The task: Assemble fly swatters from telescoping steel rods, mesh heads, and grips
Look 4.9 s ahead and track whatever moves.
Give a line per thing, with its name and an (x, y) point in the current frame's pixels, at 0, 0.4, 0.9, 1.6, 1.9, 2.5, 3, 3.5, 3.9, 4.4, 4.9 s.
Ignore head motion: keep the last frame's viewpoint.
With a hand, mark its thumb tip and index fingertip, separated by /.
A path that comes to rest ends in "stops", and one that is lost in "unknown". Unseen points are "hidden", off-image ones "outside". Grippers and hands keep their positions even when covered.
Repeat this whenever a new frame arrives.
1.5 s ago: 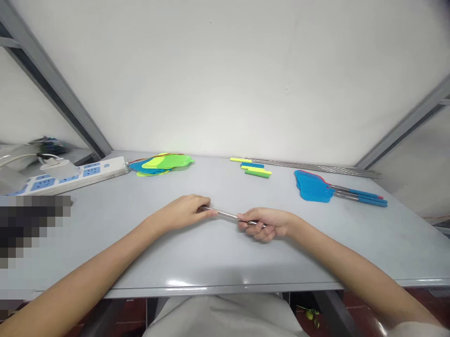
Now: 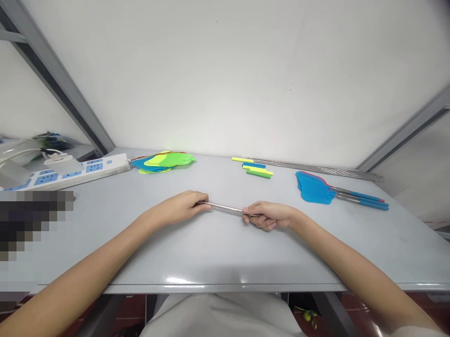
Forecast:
telescoping steel rod: (224, 207) (224, 212) (225, 216) (225, 220) (226, 218) (225, 210) (224, 206) (223, 210) (225, 214) (226, 216) (226, 218)
left hand: (212, 206)/(206, 212) (222, 215)/(206, 219) (221, 215)/(204, 223) (221, 217)/(208, 228) (222, 217)/(208, 226) (221, 211)/(211, 214) (214, 205)/(200, 204) (216, 211)/(195, 211) (218, 213)/(197, 219) (219, 214)/(198, 222) (220, 214)/(200, 223)
right hand: (246, 210)/(248, 223) (243, 215)/(246, 229) (241, 220)/(245, 232) (240, 224)/(243, 235) (241, 222)/(245, 234) (242, 215)/(245, 226) (242, 212)/(245, 224) (242, 214)/(244, 229) (241, 217)/(244, 231) (242, 219)/(245, 233) (243, 220)/(246, 232)

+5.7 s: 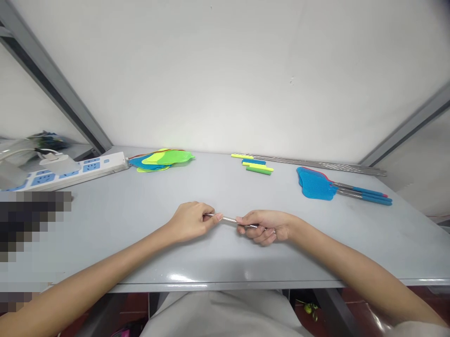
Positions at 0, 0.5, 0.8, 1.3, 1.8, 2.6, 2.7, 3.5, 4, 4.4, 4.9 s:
telescoping steel rod: (226, 218) (226, 217) (227, 213) (225, 207) (225, 203) (226, 212) (226, 213) (228, 216) (229, 214) (231, 216) (237, 221)
left hand: (222, 215)/(204, 227) (220, 214)/(203, 222) (220, 210)/(207, 218) (219, 207)/(210, 205) (212, 199)/(206, 197) (214, 213)/(204, 215) (214, 213)/(204, 215) (220, 219)/(209, 221) (218, 211)/(211, 215) (219, 212)/(212, 216) (225, 220)/(219, 221)
right hand: (240, 221)/(242, 232) (239, 219)/(243, 234) (240, 216)/(242, 231) (241, 211)/(243, 226) (243, 208)/(246, 223) (244, 215)/(249, 228) (244, 215)/(249, 228) (243, 218)/(249, 230) (241, 216)/(244, 233) (242, 219)/(242, 235) (242, 219)/(234, 231)

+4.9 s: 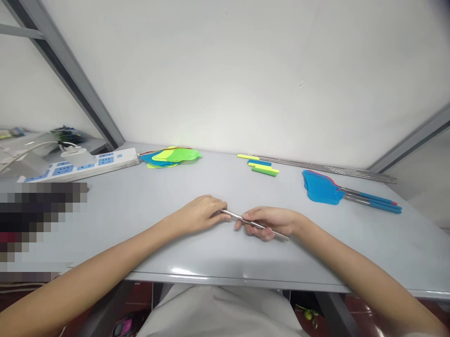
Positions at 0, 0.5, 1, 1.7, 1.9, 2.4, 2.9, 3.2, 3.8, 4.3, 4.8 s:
telescoping steel rod: (242, 219) (243, 211) (243, 215) (243, 214) (244, 215) (246, 222) (247, 226) (246, 227) (245, 223) (240, 212) (238, 203)
left hand: (230, 218)/(224, 218) (221, 201)/(227, 202) (223, 205)/(219, 211) (220, 202)/(218, 208) (221, 203)/(216, 210) (220, 215)/(216, 221) (224, 224)/(218, 231) (229, 222)/(222, 231) (229, 216)/(227, 222) (223, 204)/(219, 211) (218, 196)/(219, 202)
right hand: (247, 217)/(238, 229) (247, 211)/(248, 223) (246, 213)/(249, 229) (246, 212)/(249, 227) (247, 213)/(251, 229) (245, 220)/(255, 234) (243, 225)/(256, 237) (241, 223)/(252, 237) (242, 218)/(249, 235) (247, 208)/(243, 226) (253, 200)/(248, 215)

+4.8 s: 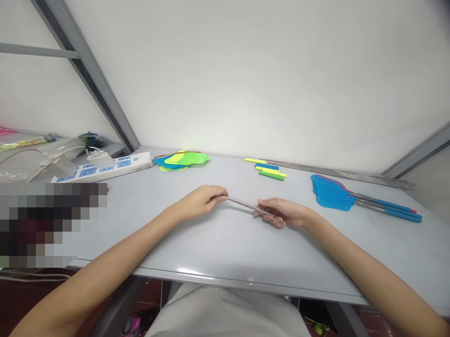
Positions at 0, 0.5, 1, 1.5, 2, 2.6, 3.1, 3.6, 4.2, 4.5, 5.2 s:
telescoping steel rod: (246, 205) (245, 214) (246, 218) (247, 220) (247, 220) (246, 208) (245, 214) (239, 213) (245, 214) (243, 215) (245, 198)
left hand: (227, 197)/(228, 203) (230, 214)/(225, 219) (234, 218)/(227, 225) (234, 222)/(229, 228) (236, 220)/(230, 227) (228, 207)/(220, 216) (229, 214)/(220, 222) (221, 212)/(213, 219) (228, 215)/(224, 222) (228, 215)/(223, 223) (221, 192)/(225, 193)
right hand: (261, 202)/(256, 217) (259, 215)/(261, 229) (260, 218)/(265, 231) (261, 221)/(266, 232) (259, 222)/(265, 233) (264, 210)/(266, 221) (263, 214)/(269, 224) (257, 215)/(261, 225) (259, 214)/(264, 227) (256, 216)/(262, 228) (265, 199)/(263, 209)

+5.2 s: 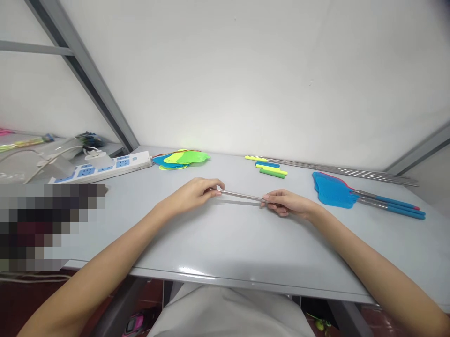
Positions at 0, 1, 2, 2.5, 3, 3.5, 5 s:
telescoping steel rod: (246, 197) (248, 199) (258, 180) (262, 180) (261, 182) (261, 181) (266, 183)
green mesh swatter head: (193, 157) (191, 156) (204, 169) (221, 182) (220, 184) (219, 186) (222, 190)
left hand: (221, 191)/(225, 191) (198, 173)/(196, 167) (207, 173)/(212, 171) (229, 198)/(227, 202) (225, 196)/(224, 179) (225, 200)/(223, 175) (228, 205)/(228, 180)
right hand: (267, 197)/(264, 207) (265, 201)/(258, 208) (270, 185)/(263, 187) (272, 182)/(267, 185) (272, 182)/(268, 186) (276, 179)/(276, 185) (283, 177)/(281, 181)

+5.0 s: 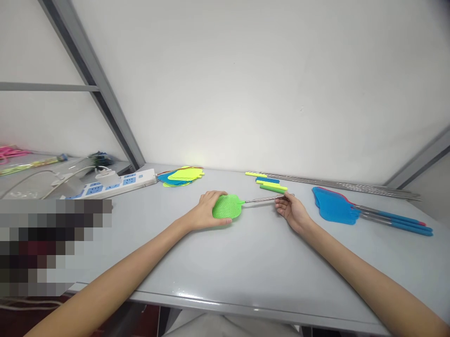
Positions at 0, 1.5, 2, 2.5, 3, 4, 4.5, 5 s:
green mesh swatter head: (224, 207) (223, 209) (222, 207) (221, 207) (220, 208) (223, 211) (224, 209) (218, 190)
left hand: (230, 222)/(229, 196) (229, 225)/(227, 198) (227, 223)/(225, 197) (227, 223)/(224, 196) (226, 225)/(223, 198) (230, 224)/(231, 195) (239, 230)/(246, 204) (248, 229)/(250, 208)

